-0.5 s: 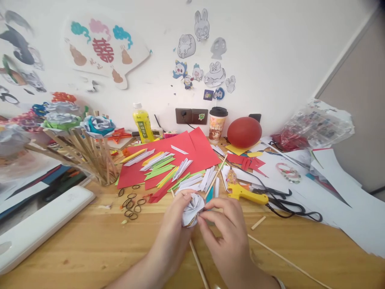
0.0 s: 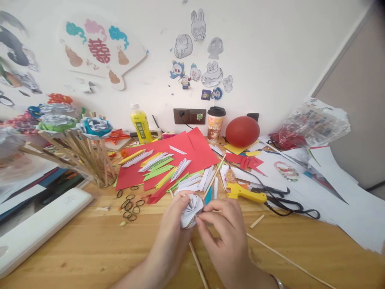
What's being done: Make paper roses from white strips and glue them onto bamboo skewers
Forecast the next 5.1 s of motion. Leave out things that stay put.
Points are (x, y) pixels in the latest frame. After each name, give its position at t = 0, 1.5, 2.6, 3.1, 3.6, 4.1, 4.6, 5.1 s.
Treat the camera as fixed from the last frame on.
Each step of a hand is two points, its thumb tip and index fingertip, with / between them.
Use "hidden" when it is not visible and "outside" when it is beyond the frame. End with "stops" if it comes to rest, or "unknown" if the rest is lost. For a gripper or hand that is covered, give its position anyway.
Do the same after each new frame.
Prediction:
white and yellow paper rose: (191, 211) (188, 209) (195, 216) (202, 201) (202, 200) (200, 199) (196, 202) (197, 207)
left hand: (193, 194)/(196, 200) (186, 192)/(194, 194) (200, 192)/(207, 198) (192, 186)/(203, 184) (214, 213)/(201, 187) (210, 209)/(204, 185) (208, 209)/(203, 188) (209, 215)/(207, 190)
right hand: (204, 214)/(199, 221) (203, 213)/(198, 219) (198, 227)/(193, 202) (205, 211)/(205, 193) (200, 207)/(207, 191) (212, 210)/(208, 193) (211, 210)/(205, 194) (209, 212)/(205, 195)

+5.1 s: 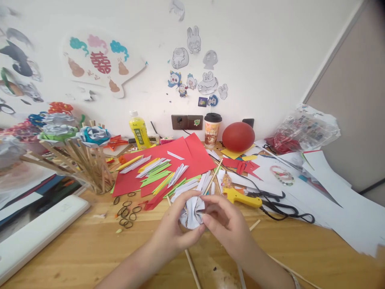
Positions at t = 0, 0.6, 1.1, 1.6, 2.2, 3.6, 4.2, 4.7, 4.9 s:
white and yellow paper rose: (192, 213) (192, 210) (194, 210) (193, 213) (192, 214) (197, 246) (196, 240) (180, 202) (175, 199)
left hand: (204, 221)/(202, 196) (200, 219)/(194, 196) (201, 223)/(198, 196) (198, 223)/(198, 197) (199, 222)/(199, 199) (196, 268)/(207, 246) (194, 260)/(210, 238) (180, 190)/(187, 200) (173, 187)/(184, 196)
right hand: (204, 218)/(201, 201) (199, 220)/(197, 201) (201, 219)/(201, 200) (199, 221)/(201, 202) (198, 222)/(199, 204) (209, 249)/(201, 238) (208, 240)/(201, 237) (215, 204)/(210, 201) (215, 204)/(210, 204)

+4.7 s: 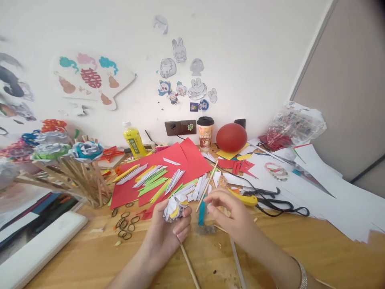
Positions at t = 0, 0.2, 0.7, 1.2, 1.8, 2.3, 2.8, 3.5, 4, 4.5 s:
white and yellow paper rose: (175, 209) (170, 206) (183, 216) (181, 228) (178, 230) (182, 226) (178, 230) (175, 225) (174, 228) (176, 230)
yellow hot glue gun: (236, 196) (236, 196) (236, 196) (236, 196) (236, 196) (224, 196) (245, 180) (236, 224) (237, 227) (240, 227)
left hand: (175, 197)/(183, 206) (168, 194)/(179, 202) (191, 217)/(190, 205) (191, 242)/(190, 210) (191, 240)/(187, 212) (192, 232)/(189, 207) (190, 241)/(184, 210) (189, 236)/(180, 205) (189, 240)/(182, 206) (192, 246)/(182, 210)
right hand: (210, 207)/(205, 204) (210, 207)/(205, 207) (199, 222)/(191, 205) (199, 233)/(190, 217) (213, 215)/(205, 199) (244, 210)/(227, 196) (241, 186)/(241, 178) (236, 238)/(219, 226) (236, 240)/(224, 237) (239, 244)/(232, 238)

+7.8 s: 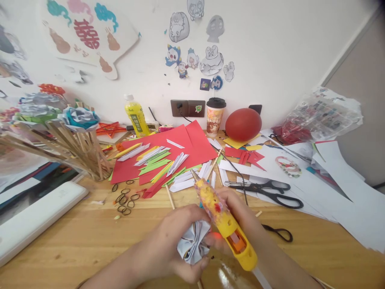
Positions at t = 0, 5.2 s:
left hand: (194, 256)/(211, 222) (200, 249)/(212, 219)

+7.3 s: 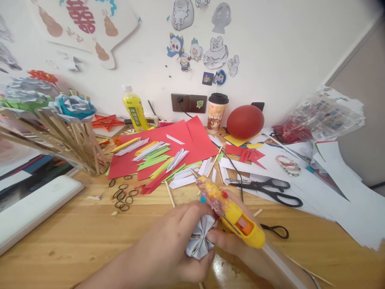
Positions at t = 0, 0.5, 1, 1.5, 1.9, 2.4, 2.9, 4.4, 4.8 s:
white and yellow paper rose: (200, 237) (199, 232) (194, 216) (201, 245) (200, 254) (199, 245) (204, 216) (228, 224) (291, 233)
yellow hot glue gun: (230, 210) (227, 208) (236, 188) (232, 190) stops
left hand: (202, 245)/(218, 218) (200, 243)/(216, 219) (202, 232)/(204, 209) (200, 273)/(215, 246) (198, 283)/(210, 259) (197, 272)/(213, 243) (189, 191)/(212, 197) (229, 247)/(245, 208) unknown
right hand: (209, 236)/(212, 212) (208, 235)/(212, 206) (239, 190)/(234, 182) (222, 248)/(208, 228) (209, 257)/(206, 247) (205, 246)/(201, 243) (212, 211)/(209, 208) (214, 238)/(204, 218) (246, 210)/(223, 190)

